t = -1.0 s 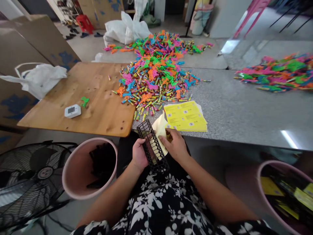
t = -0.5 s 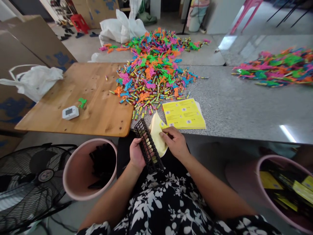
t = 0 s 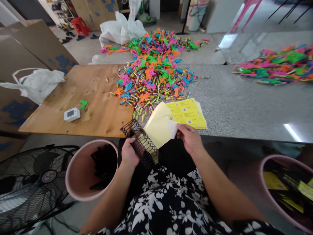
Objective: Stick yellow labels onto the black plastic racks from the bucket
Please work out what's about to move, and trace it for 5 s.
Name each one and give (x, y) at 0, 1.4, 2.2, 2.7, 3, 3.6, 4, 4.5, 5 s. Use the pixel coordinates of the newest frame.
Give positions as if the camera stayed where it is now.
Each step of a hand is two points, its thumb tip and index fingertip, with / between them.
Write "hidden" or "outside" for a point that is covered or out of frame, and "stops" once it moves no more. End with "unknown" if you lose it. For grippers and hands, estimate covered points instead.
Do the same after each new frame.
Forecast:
black plastic rack: (141, 144) (142, 150) (141, 148) (140, 147) (139, 147) (138, 147) (138, 146) (134, 143) (138, 141)
yellow label: (171, 129) (156, 125) (143, 135) (143, 126) (136, 131) (135, 135) (134, 138) (133, 138) (136, 139)
pale yellow backing sheet: (158, 125) (137, 133) stops
left hand: (135, 139)/(140, 132) (126, 133)/(144, 133) (127, 133)/(142, 132) (122, 136)/(140, 131) (123, 136)/(141, 128) (122, 136)/(139, 128) (122, 137)/(138, 127) (117, 137)/(137, 127) (119, 133)/(138, 129)
right hand: (176, 125)/(176, 128) (162, 123)/(163, 121) (150, 136)/(150, 142) (152, 137)/(150, 133) (144, 144)/(139, 139) (141, 148)/(136, 143) (140, 151)/(135, 147) (138, 154)/(135, 149) (140, 147)/(144, 150)

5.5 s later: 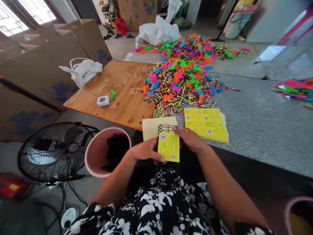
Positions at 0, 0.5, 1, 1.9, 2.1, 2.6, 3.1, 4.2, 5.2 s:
black plastic rack: (168, 146) (193, 150) hidden hidden hidden hidden hidden hidden hidden
yellow label: (169, 147) (193, 151) hidden hidden hidden hidden hidden hidden hidden
sheet of yellow labels: (205, 123) (205, 123) (205, 123) (201, 121) (203, 122) (202, 123) (204, 122) (171, 137) (184, 142)
yellow label: hidden hidden hidden hidden hidden hidden hidden (170, 127) (183, 131)
left hand: (164, 161)/(172, 145) (167, 125)/(177, 139) (160, 140)/(165, 129) (185, 135)/(186, 137) (190, 127)/(187, 126) (183, 124)/(178, 125) (188, 122)/(182, 127) (168, 138)/(173, 135) (180, 142)/(183, 138)
right hand: (171, 128)/(173, 142) (208, 144)/(205, 146) (274, 169)/(269, 169) (199, 132)/(195, 130) (194, 135)/(193, 136) (196, 134)/(204, 126) (203, 131)/(218, 124) unknown

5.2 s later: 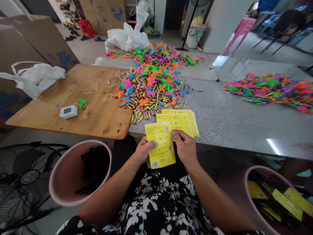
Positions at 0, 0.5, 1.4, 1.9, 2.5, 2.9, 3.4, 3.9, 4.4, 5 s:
sheet of yellow labels: (160, 144) (166, 125) (161, 128) stops
yellow label: (159, 134) (197, 121) (161, 136) (134, 147) (113, 131) (115, 135) (116, 137) (118, 133) (120, 137) (116, 138)
black plastic rack: hidden hidden hidden hidden (124, 144) (123, 141) (123, 141) (124, 141) (123, 141) (116, 139)
left hand: (157, 145)/(160, 140) (152, 125)/(152, 124) (92, 160)/(88, 161) unknown
right hand: (173, 132)/(170, 135) (205, 120)/(209, 125) unknown

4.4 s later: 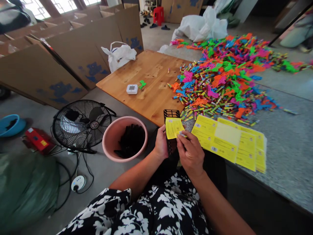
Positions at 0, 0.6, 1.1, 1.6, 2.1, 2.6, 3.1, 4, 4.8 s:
sheet of yellow labels: (216, 138) (216, 138) (216, 138) (217, 137) (204, 136) (194, 140) (198, 134) (204, 146) (211, 138)
yellow label: (175, 128) (169, 127) (178, 143) (155, 105) (151, 93) stops
black plastic rack: (173, 132) (168, 127) (179, 142) (156, 106) (151, 96) stops
yellow label: (205, 125) (205, 125) (205, 125) (207, 125) (192, 126) hidden hidden (198, 160) (252, 138)
left hand: (168, 125)/(182, 123) (167, 125)/(178, 122) (181, 134)/(182, 140) (154, 96)/(153, 105) (186, 125)/(188, 127) (187, 130)/(187, 129) (190, 130)/(190, 127) (197, 133)/(200, 134) (197, 122)/(193, 122)
right hand: (179, 140)/(176, 135) (175, 143)/(174, 139) (191, 121)/(183, 130) (188, 140)/(190, 135) (205, 152)/(198, 144) (220, 154)/(208, 147) (211, 138)/(216, 131) (208, 143)/(206, 139) (281, 144)/(281, 151)

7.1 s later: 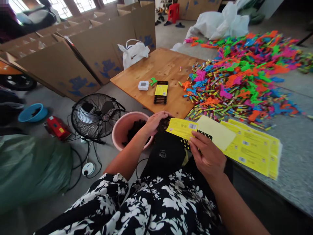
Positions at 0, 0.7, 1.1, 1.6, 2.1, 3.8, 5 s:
sheet of yellow labels: (212, 136) (212, 136) (212, 136) (212, 136) (212, 136) (212, 136) (253, 173)
black plastic rack: (185, 133) (183, 133) (184, 133) (184, 134) (184, 133) hidden (178, 79)
black plastic rack: hidden hidden hidden hidden hidden (169, 131) (181, 158)
left hand: (169, 116)/(172, 118) (167, 117)/(170, 118) (167, 117)/(171, 118) (166, 117)/(170, 119) (167, 117)/(170, 119) (157, 123)/(156, 120) (215, 138)/(210, 142)
right hand: (191, 144)/(188, 138) (192, 143)/(191, 138) (189, 144)/(187, 139) (187, 146)/(185, 141) (184, 146)/(183, 142) unknown

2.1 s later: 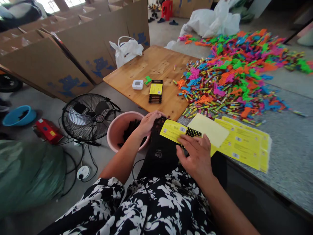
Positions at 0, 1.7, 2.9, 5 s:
sheet of yellow labels: (205, 134) (205, 134) (245, 169) hidden
black plastic rack: (179, 132) hidden (172, 77) (172, 77)
black plastic rack: hidden (164, 131) (176, 157) (204, 163)
left hand: (161, 117)/(165, 118) (152, 123)/(151, 119) (209, 137)/(204, 140) (217, 158)/(216, 158)

